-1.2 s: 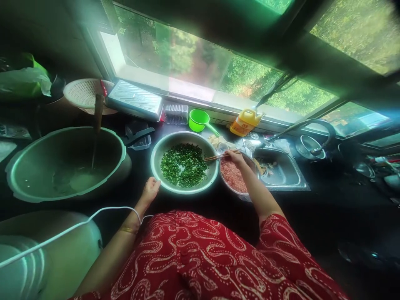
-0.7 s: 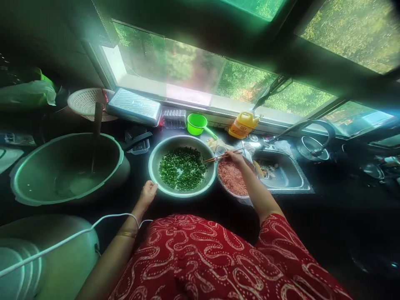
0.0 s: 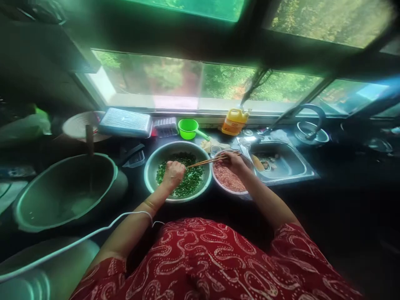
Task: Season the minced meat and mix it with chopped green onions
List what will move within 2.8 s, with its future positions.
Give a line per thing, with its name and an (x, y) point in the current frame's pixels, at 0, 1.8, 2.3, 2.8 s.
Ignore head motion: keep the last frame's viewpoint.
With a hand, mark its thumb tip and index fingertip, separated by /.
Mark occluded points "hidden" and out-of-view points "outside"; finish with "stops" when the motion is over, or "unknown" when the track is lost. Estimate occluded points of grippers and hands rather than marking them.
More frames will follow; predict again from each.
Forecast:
smaller steel bowl: (232, 173) (238, 170) (220, 144) (201, 151)
pink minced meat: (229, 176) (238, 172) (221, 147) (202, 154)
left hand: (183, 169)/(182, 171) (216, 172)/(213, 171) (202, 168)/(204, 164) (177, 166)/(180, 166)
right hand: (224, 154)/(223, 154) (256, 163)/(256, 161) (232, 126)/(233, 124) (212, 128)/(214, 127)

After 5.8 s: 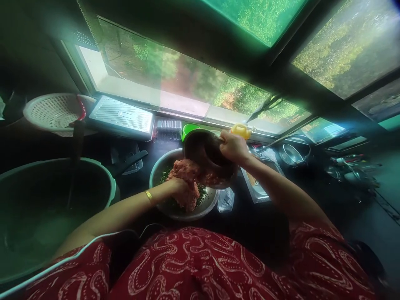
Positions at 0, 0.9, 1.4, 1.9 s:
smaller steel bowl: (210, 157) (221, 148) (228, 154) (236, 149)
right hand: (223, 144)/(220, 143) (247, 150)/(245, 149) (257, 157)/(262, 161) (265, 162)/(270, 167)

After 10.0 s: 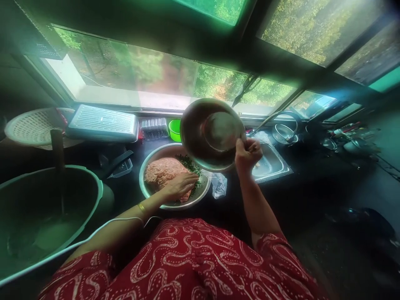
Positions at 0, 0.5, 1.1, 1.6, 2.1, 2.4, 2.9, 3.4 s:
wooden chopsticks: hidden (275, 159) (264, 155) (259, 157) (256, 158) (254, 159) (273, 161) (263, 157)
smaller steel bowl: (212, 135) (235, 144) (220, 154) (214, 147) (214, 144) (215, 144) (226, 145) (218, 154)
left hand: (192, 184)/(198, 179) (193, 162)/(195, 151) (179, 148)/(179, 136) (202, 167)/(201, 157) (224, 168)/(233, 162) (205, 152)/(216, 145) (179, 178)/(178, 169) (210, 136)/(213, 130)
right hand: (239, 139)/(243, 147) (262, 155)/(268, 157) (250, 154)/(256, 157) (239, 154)/(242, 157) (234, 152)/(236, 157) (244, 150)/(244, 157) (262, 151)/(261, 157) (251, 149)/(253, 156)

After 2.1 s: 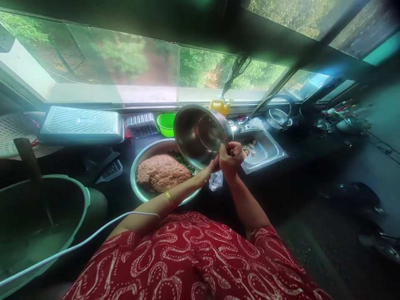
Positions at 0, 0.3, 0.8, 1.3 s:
wooden chopsticks: (247, 148) (245, 149) (265, 150) (254, 146)
smaller steel bowl: (202, 137) (205, 137) (216, 137) (208, 148)
left hand: (216, 161)/(225, 154) (194, 147)/(205, 138) (173, 175)/(172, 166) (196, 130)/(200, 122)
right hand: (224, 144)/(227, 149) (235, 141)/(235, 148) (253, 140)/(253, 147) (241, 139)/(244, 146)

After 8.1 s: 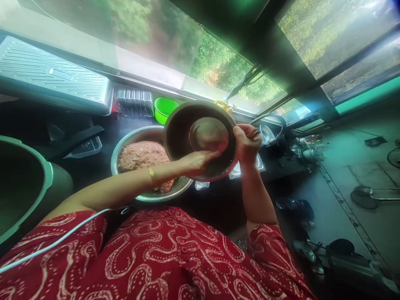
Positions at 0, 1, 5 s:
smaller steel bowl: (202, 141) (201, 126) (198, 142)
left hand: (212, 166)/(222, 154) (222, 163)/(227, 155) (201, 148)/(207, 142)

